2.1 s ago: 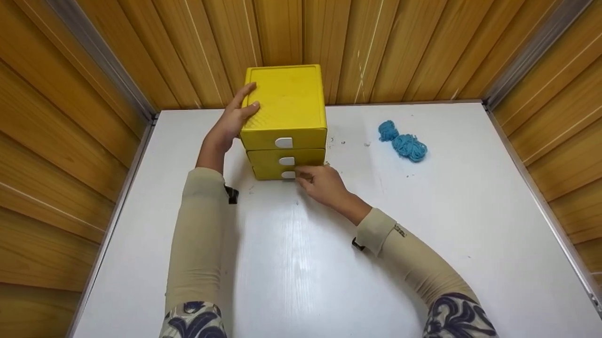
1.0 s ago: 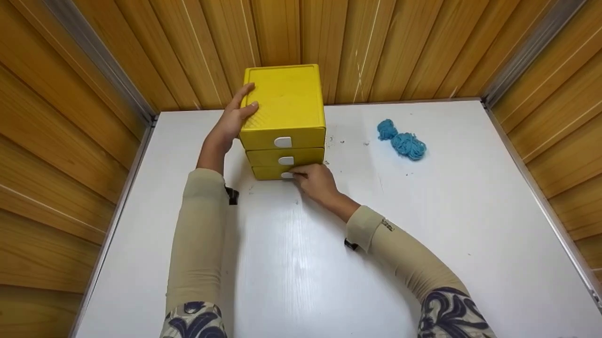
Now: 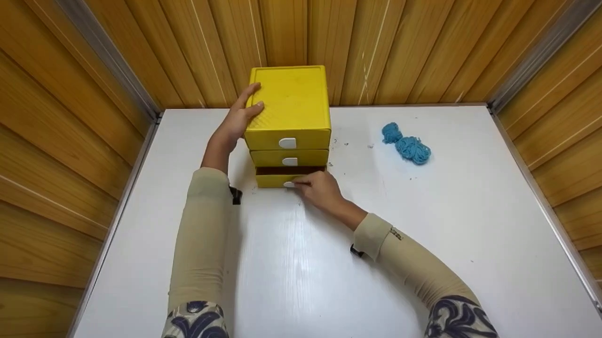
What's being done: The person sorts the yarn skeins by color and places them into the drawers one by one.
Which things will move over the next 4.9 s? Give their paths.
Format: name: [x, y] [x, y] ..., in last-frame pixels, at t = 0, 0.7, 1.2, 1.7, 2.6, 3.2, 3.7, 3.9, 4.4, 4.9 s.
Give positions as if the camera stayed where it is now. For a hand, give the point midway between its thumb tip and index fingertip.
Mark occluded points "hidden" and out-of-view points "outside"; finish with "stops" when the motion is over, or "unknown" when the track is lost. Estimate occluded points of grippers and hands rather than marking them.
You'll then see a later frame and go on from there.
yellow plastic drawer with white handle: [290, 178] [290, 184] [291, 189] [292, 195] stops
right hand: [298, 186] [300, 198] [301, 208] [301, 219] [314, 204] [368, 176] [390, 169] [403, 163] [430, 147] [419, 149]

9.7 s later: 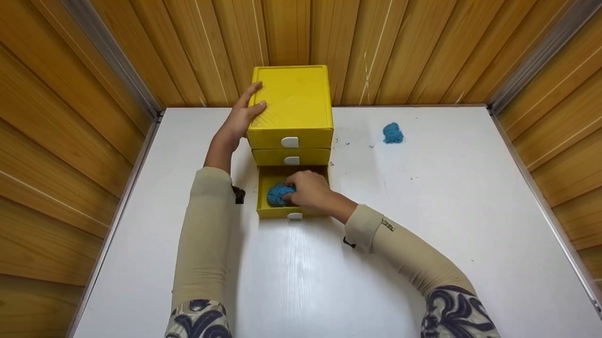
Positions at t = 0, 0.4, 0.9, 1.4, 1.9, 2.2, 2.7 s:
right hand: [287, 195] [285, 197] [290, 195] [333, 179] [379, 182] [383, 184] [384, 171]

